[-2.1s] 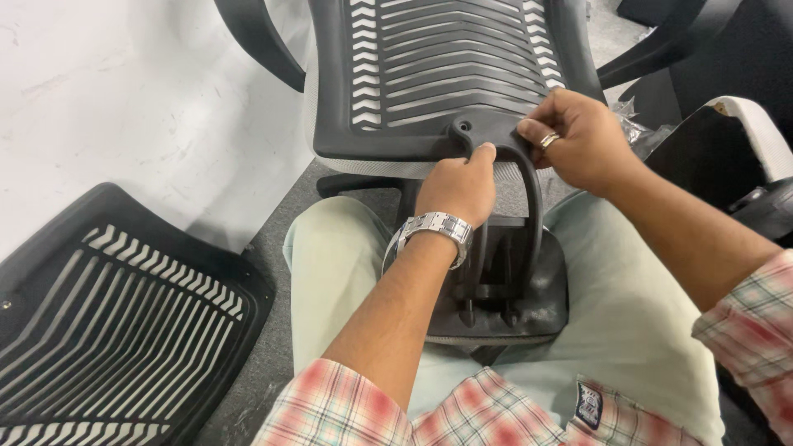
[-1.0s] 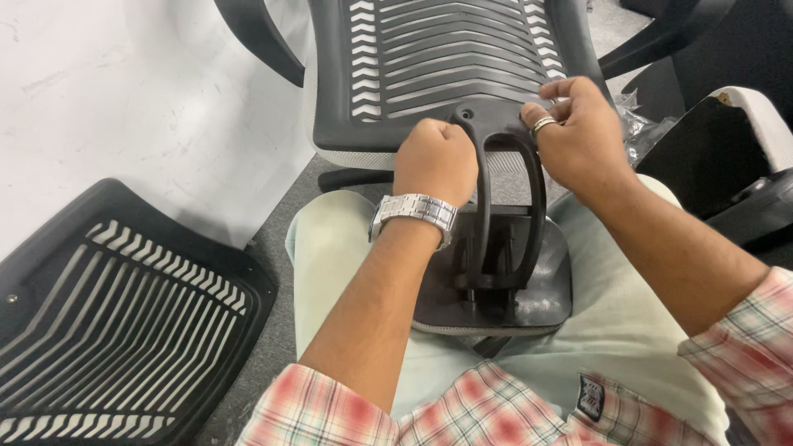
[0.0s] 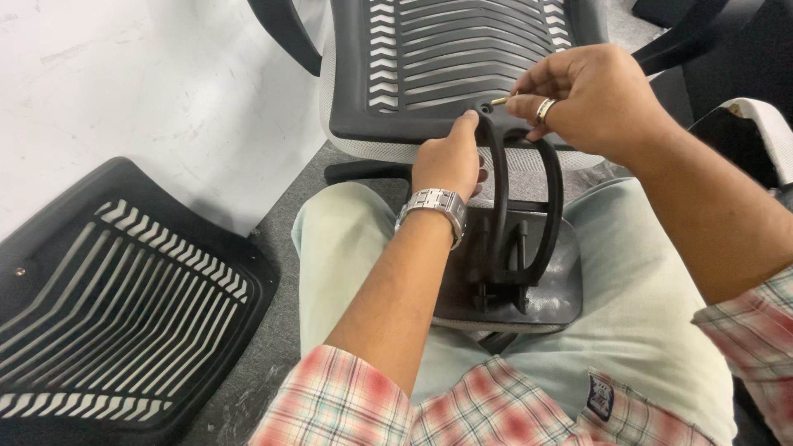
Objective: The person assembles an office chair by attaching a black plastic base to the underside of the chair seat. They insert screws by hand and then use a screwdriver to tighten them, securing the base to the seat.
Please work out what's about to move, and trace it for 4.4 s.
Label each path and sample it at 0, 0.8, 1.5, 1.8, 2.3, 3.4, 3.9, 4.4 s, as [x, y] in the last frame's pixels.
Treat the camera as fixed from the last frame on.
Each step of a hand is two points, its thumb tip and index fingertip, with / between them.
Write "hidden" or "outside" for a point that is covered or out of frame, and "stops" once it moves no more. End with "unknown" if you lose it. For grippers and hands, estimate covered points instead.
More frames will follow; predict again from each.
brass screw: [501, 100] [485, 107] [490, 105] [485, 109] hidden hidden hidden [483, 113]
left hand: [472, 113]/[480, 155] [503, 127]/[511, 147] [501, 119]/[513, 140] [497, 122]/[514, 145] [496, 124]/[514, 145] [497, 132]/[517, 159] [496, 129]/[486, 173] [495, 133]/[521, 153]
right hand: [514, 107]/[520, 98] [496, 112]/[498, 106] [494, 101]/[502, 101] [492, 111]/[495, 104] [491, 112]/[497, 100] [478, 120]/[516, 117] [487, 119]/[498, 115] [486, 117]/[489, 109]

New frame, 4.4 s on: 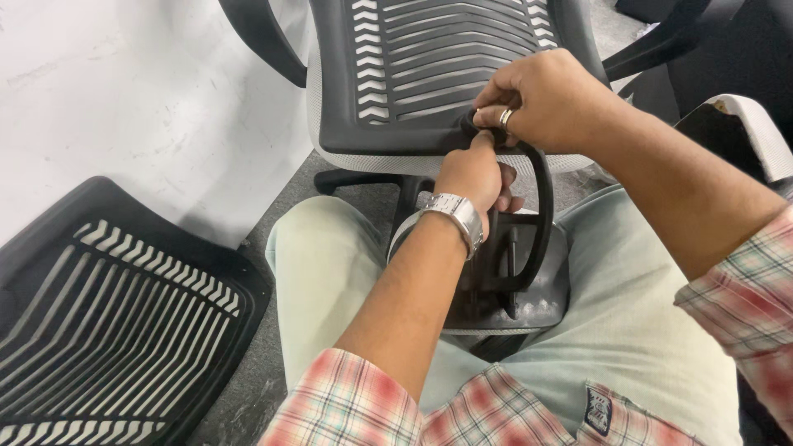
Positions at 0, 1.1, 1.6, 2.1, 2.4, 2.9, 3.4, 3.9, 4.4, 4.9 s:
left hand: [488, 134]/[514, 153] [488, 131]/[507, 150] [486, 130]/[505, 146] [485, 133]/[503, 149] [485, 132]/[504, 149] [456, 121]/[489, 139] [459, 113]/[489, 128] [460, 115]/[494, 138] [460, 116]/[493, 136] [461, 114]/[493, 131]
right hand: [479, 118]/[482, 110] [470, 111]/[486, 95] [469, 105]/[500, 107] [484, 107]/[493, 93] [487, 117]/[491, 104] [476, 113]/[500, 113] [473, 112]/[500, 125] [496, 134]/[493, 118] [475, 114]/[498, 130] [475, 127]/[482, 120]

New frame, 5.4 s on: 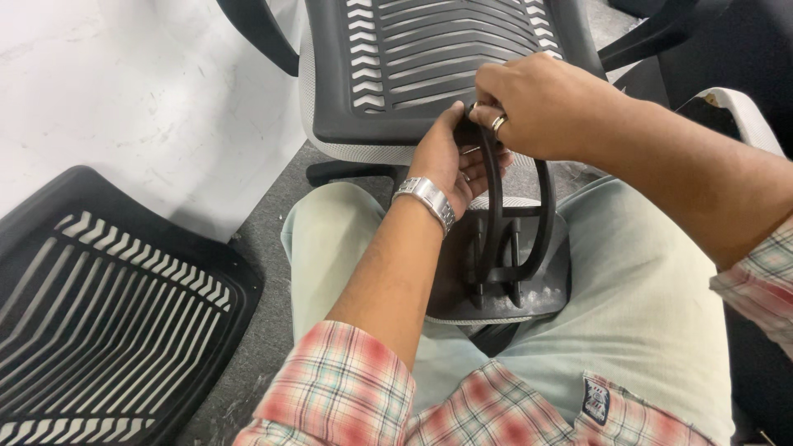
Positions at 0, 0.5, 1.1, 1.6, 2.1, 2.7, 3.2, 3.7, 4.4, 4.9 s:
left hand: [457, 103]/[489, 125] [456, 100]/[489, 122] [455, 97]/[491, 124] [456, 100]/[492, 125] [461, 100]/[494, 128] [460, 104]/[492, 126] [459, 105]/[497, 128] [457, 117]/[513, 135] [457, 114]/[541, 155] [456, 115]/[539, 155]
right hand: [475, 111]/[495, 103] [464, 102]/[500, 118] [468, 99]/[496, 122] [468, 104]/[488, 110] [476, 102]/[494, 107] [476, 104]/[500, 121] [484, 110]/[502, 106] [477, 113]/[501, 128] [480, 123]/[489, 121] [480, 119]/[496, 117]

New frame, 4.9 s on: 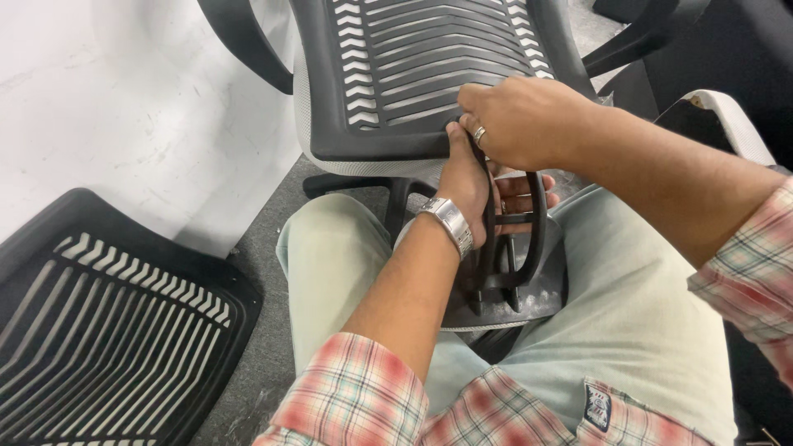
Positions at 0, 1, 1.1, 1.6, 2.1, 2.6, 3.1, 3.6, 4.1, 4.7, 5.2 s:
left hand: [447, 120]/[531, 156] [448, 101]/[540, 149] [447, 103]/[536, 147] [447, 113]/[514, 165] [441, 110]/[533, 154] [444, 104]/[531, 156] [435, 107]/[536, 153] [435, 112]/[530, 152] [438, 109]/[524, 162] [433, 112]/[530, 154] [437, 114]/[521, 163]
right hand: [471, 123]/[487, 120] [459, 121]/[486, 128] [455, 121]/[484, 132] [463, 119]/[486, 120] [469, 134]/[481, 133] [465, 123]/[486, 126] [459, 118]/[484, 127] [461, 117]/[484, 123] [446, 119]/[473, 130] [455, 125]/[481, 133] [457, 130]/[480, 142]

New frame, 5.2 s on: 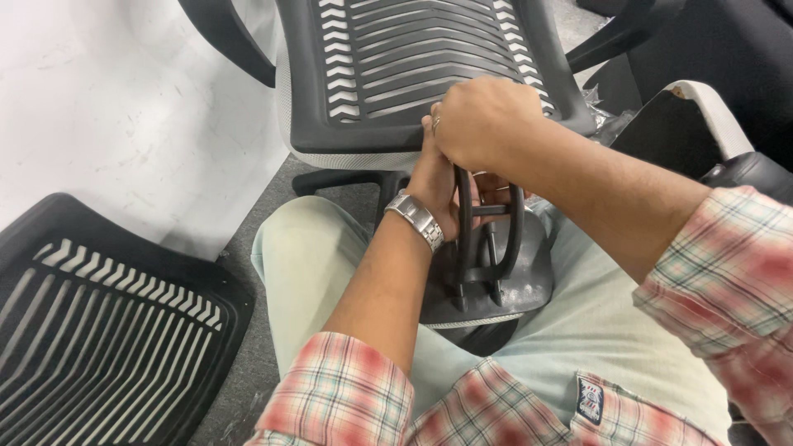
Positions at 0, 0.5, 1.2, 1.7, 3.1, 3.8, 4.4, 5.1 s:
black headrest with curved bracket: [483, 233] [487, 229] [459, 237] [459, 237] [459, 237] [459, 237] [459, 237] [498, 222]
black-handled screwdriver: hidden hidden hidden [758, 401] [715, 387] [768, 328] [652, 233] [631, 145]
left hand: [420, 110]/[507, 156] [445, 129]/[431, 141] [624, 150]/[645, 192] [792, 215]/[780, 256] [780, 211]/[729, 237] [766, 210]/[772, 230] [580, 122]/[597, 143] [494, 120]/[490, 164]
right hand: [441, 125]/[465, 136] [548, 89]/[540, 124] [728, 192]/[680, 198] outside [711, 366]/[706, 360] [772, 291]/[734, 296] [649, 255]/[633, 219] [638, 176]/[649, 138]

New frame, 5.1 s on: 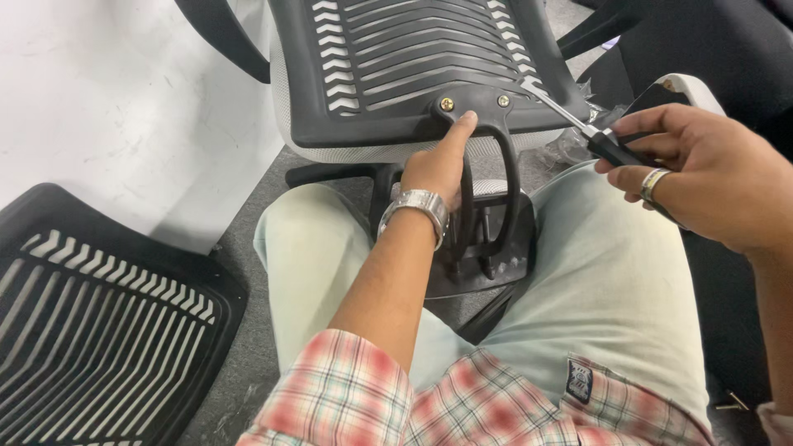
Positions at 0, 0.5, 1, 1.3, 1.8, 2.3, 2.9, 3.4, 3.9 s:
black headrest with curved bracket: [480, 223] [470, 217] [474, 206] [476, 211] [478, 217] [480, 210] [477, 213] [475, 213] [471, 215]
black-handled screwdriver: [607, 146] [583, 160] [594, 129] [598, 125] [582, 97] [532, 44] [503, 54] [500, 51] [493, 50]
black slatted chair backrest: [419, 50] [419, 50] [414, 25] [404, 28] [400, 36] [397, 27] [391, 30] stops
left hand: [472, 120]/[470, 165] [473, 87]/[467, 101] [472, 42]/[472, 74] [469, 53]/[470, 80] [458, 74]/[465, 87] [462, 76]/[454, 78] [457, 86]/[452, 86] stops
right hand: [615, 177]/[626, 138] [591, 190]/[589, 150] [606, 161]/[600, 115] [619, 161]/[622, 112] [617, 120]/[622, 84] [570, 59]/[569, 30] [542, 72]/[540, 38] [540, 65]/[538, 31] [528, 62]/[518, 31]

